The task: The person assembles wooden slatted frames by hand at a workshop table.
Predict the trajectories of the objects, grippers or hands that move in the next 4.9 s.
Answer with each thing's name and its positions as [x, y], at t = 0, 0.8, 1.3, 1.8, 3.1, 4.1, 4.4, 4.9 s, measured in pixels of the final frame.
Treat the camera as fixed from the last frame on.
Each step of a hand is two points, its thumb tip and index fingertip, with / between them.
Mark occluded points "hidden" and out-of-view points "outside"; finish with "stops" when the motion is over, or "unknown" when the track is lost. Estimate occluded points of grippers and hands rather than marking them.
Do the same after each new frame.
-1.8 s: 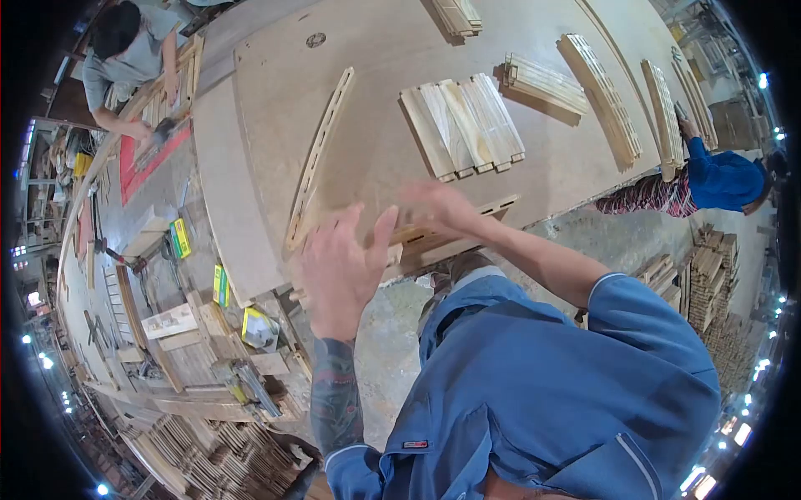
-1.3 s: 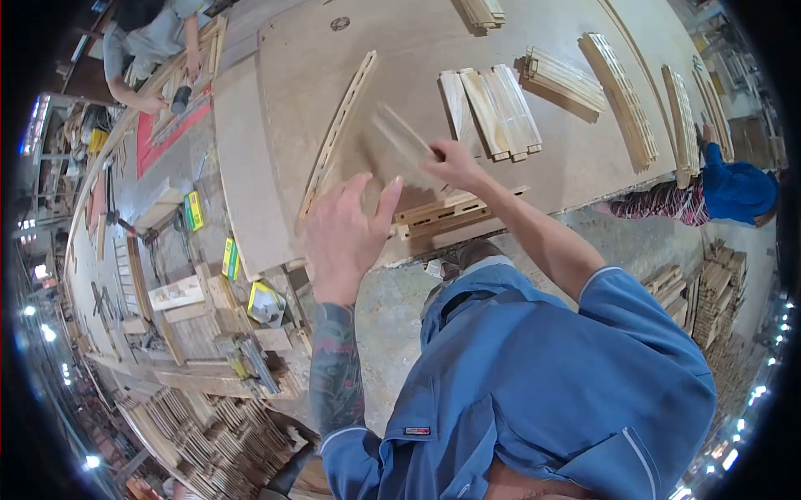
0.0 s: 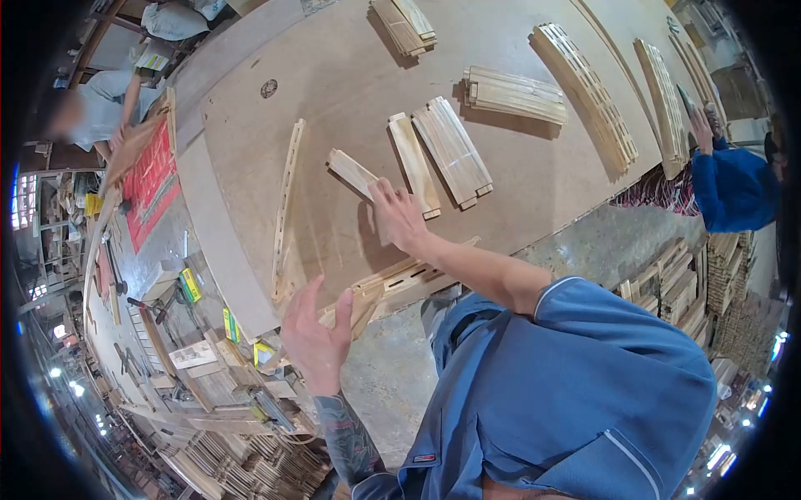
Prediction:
pale wooden slat: [359, 177] [381, 300] hidden hidden hidden hidden hidden hidden
yellow-grained wooden slat: [414, 165] [414, 165] [414, 165] [414, 165] [414, 165] [414, 165] [401, 172] [442, 192]
pale wooden slat: [456, 152] [456, 152] [456, 152] [456, 152] [473, 250] hidden hidden hidden
left hand: [343, 292]/[319, 279] [343, 300]/[321, 289] [413, 283]/[384, 280] [373, 279]/[363, 267] [377, 281]/[358, 275] [433, 265]/[405, 264] [428, 262]/[394, 256] [425, 267]/[396, 271]
right hand: [383, 214]/[376, 187] [395, 294]/[384, 287] [402, 279]/[387, 274] [443, 189]/[459, 169] [433, 281]/[429, 263] [433, 255]/[422, 245] [416, 200]/[421, 180] [438, 238]/[438, 232]

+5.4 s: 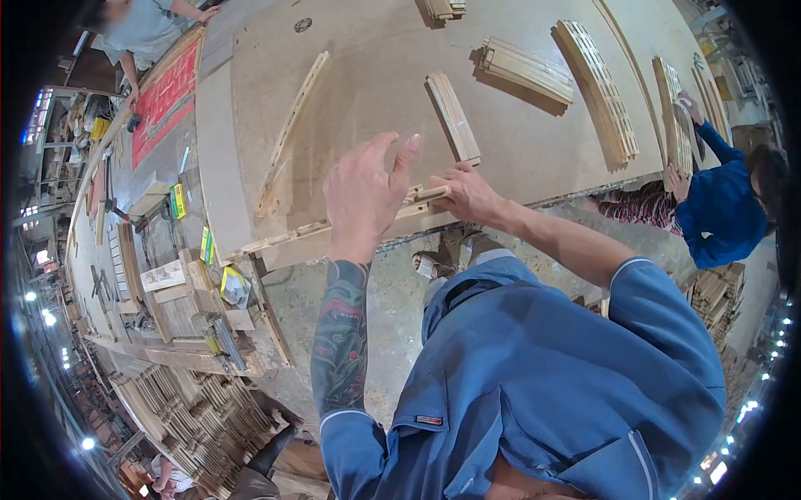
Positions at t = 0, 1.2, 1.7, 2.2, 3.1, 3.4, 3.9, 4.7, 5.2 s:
slotted wooden rail for slatted frame: [394, 212] [394, 212] [386, 180] [322, 193] [216, 79] stops
slotted wooden rail for slatted frame: hidden hidden hidden hidden hidden [583, 97] [565, 121] [264, 125] [394, 214]
curved slotted wooden rail: hidden hidden hidden hidden hidden [596, 92] [577, 125] [275, 131] [272, 137]
pale wooden slat: [453, 119] [485, 172] hidden hidden hidden hidden hidden hidden hidden
left hand: [415, 140]/[390, 144] [463, 130]/[440, 132] [537, 142]/[510, 123] [286, 298]/[316, 261] [284, 108]/[291, 112] [473, 128]/[472, 129] [591, 166]/[570, 141] [264, 163]/[247, 160] [367, 228]/[368, 211]
right hand: [439, 203]/[429, 191] [465, 192]/[460, 186] [461, 205]/[451, 197] [406, 128]/[383, 120] [545, 159]/[550, 145] [618, 160]/[635, 159] [558, 234]/[565, 229] [434, 233]/[437, 219] [434, 207]/[425, 188]

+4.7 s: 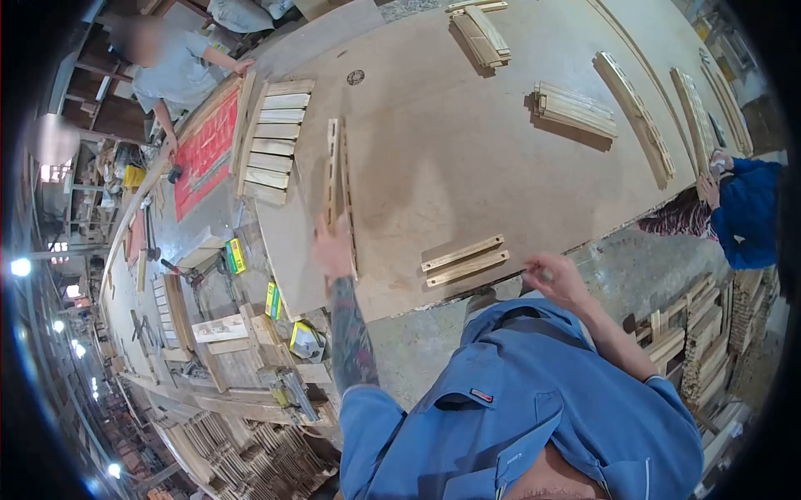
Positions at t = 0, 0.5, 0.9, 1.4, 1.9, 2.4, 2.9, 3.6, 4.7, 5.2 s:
slotted wooden rail for slatted frame: [332, 181] [469, 262] [473, 261] [462, 267] stops
stack of wooden slats: [574, 110] [574, 110] [574, 110] [506, 144] [434, 156] [447, 162] hidden hidden hidden hidden
tan wooden slat: hidden hidden hidden hidden hidden hidden [381, 167] [391, 172] [380, 270] [380, 298]
whitish wooden slat: hidden hidden hidden hidden hidden hidden [407, 183] [403, 166] [409, 184] [409, 184]
left hand: [345, 222]/[324, 219] [455, 280]/[455, 264] [472, 263]/[463, 240] [520, 162]/[508, 166] [418, 146]/[400, 149] [415, 168]/[392, 159] [398, 182]/[377, 184] [439, 131]/[428, 120] [340, 291]/[355, 287] [345, 310]/[362, 308]
right hand: [526, 280]/[527, 267] [516, 254]/[506, 237] [537, 189]/[530, 159] [525, 137]/[535, 141] [454, 151]/[473, 141] [478, 169]/[494, 167] [514, 160]/[529, 156] [554, 163]/[553, 158] [383, 301]/[379, 289] [388, 299]/[372, 291]

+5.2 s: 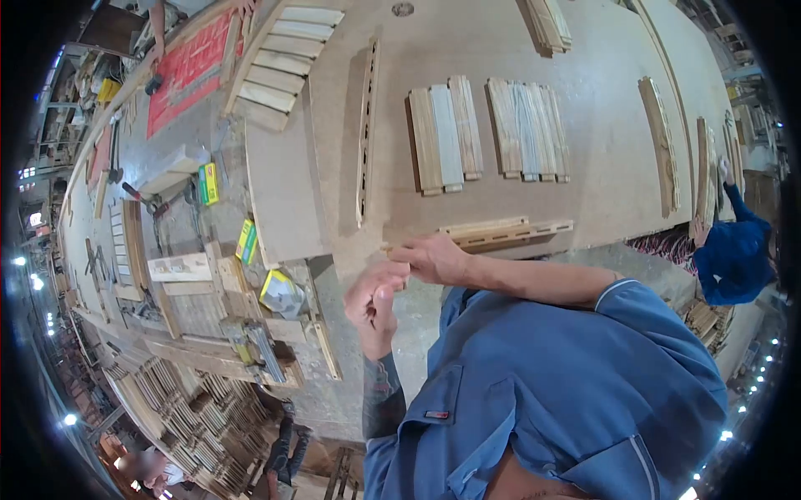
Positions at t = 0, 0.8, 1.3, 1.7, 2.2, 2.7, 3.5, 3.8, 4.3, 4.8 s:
brown wooden slat: [424, 141] [424, 141] [424, 141] [424, 139] [487, 179] [457, 254] hidden hidden hidden hidden
whitish wooden slat: [446, 136] [463, 192] [437, 264] hidden hidden hidden hidden hidden hidden hidden
light wooden slat: [467, 126] [467, 126] [467, 126] [467, 126] [467, 126] [467, 126] [493, 159] [515, 219] hidden hidden
tan wooden slat: [504, 127] [504, 127] [504, 127] [504, 127] [504, 127] [504, 127] [504, 127] [504, 127] [504, 127] [475, 155]
left hand: [386, 282]/[399, 279] [423, 225]/[420, 204] [420, 232]/[427, 209] [471, 228]/[442, 211] [468, 229]/[436, 223] [476, 225]/[457, 213] [516, 224]/[485, 215] [514, 223]/[485, 223] [554, 228]/[529, 224] [559, 226]/[533, 216]
right hand: [407, 264]/[391, 253] [459, 219]/[458, 204] [434, 269]/[419, 257] [432, 172]/[445, 147] [465, 229]/[461, 215] [460, 259]/[458, 249] [488, 198]/[488, 187] [503, 241]/[497, 222] [501, 235]/[496, 226] [500, 192]/[497, 173]

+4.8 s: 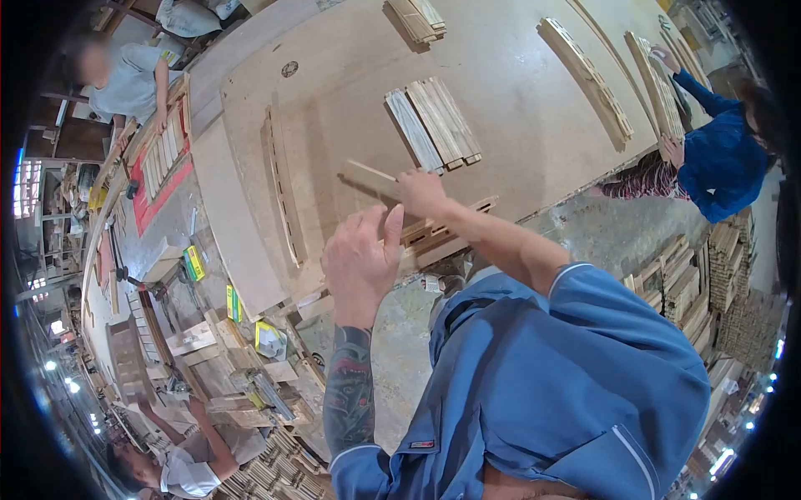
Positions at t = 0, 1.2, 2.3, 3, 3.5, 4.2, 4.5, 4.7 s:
blue-grey wooden slat: [413, 130] [413, 130] [413, 130] [413, 130] [409, 141] [481, 211] hidden hidden
light wooden slat: [448, 121] [448, 121] [457, 198] hidden hidden hidden hidden hidden
left hand: [397, 212]/[382, 212] [452, 200]/[426, 199] [432, 189]/[420, 189] [501, 179]/[472, 172] [471, 172]/[450, 177] [485, 166]/[457, 170] [529, 170]/[493, 163] [530, 170]/[494, 166]
right hand: [409, 196]/[402, 181] [439, 165]/[440, 137] [451, 228]/[439, 215] [451, 220]/[444, 208] [434, 171]/[436, 165] [469, 224]/[461, 214] [471, 186]/[466, 173] [459, 138]/[468, 120]

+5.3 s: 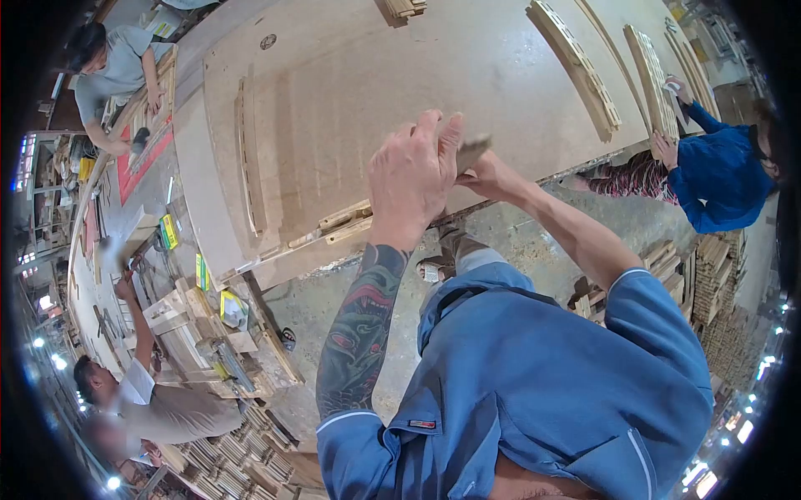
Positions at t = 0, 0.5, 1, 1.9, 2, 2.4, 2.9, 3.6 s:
slotted wooden rail for slatted frame: [357, 225] [335, 231] [293, 221] [227, 100] stops
curved slotted wooden rail: [577, 64] [577, 64] [577, 64] [577, 64] [577, 62] [516, 57] [304, 131] [358, 222]
curved slotted wooden rail: [583, 60] [583, 60] [583, 60] [583, 60] [585, 59] [526, 60] [314, 129] [271, 131]
left hand: [455, 121]/[434, 122] [348, 247]/[362, 257] [323, 273]/[335, 263] [335, 148]/[340, 150] [372, 148]/[372, 150] [512, 100]/[489, 86] [304, 200]/[281, 189] [307, 256]/[299, 242]
right hand: [451, 180]/[442, 171] [455, 187]/[442, 181] [396, 126]/[384, 103] [562, 136]/[573, 122] [590, 119]/[601, 109] [506, 133]/[505, 128] [467, 169]/[470, 157] [429, 191]/[421, 181]

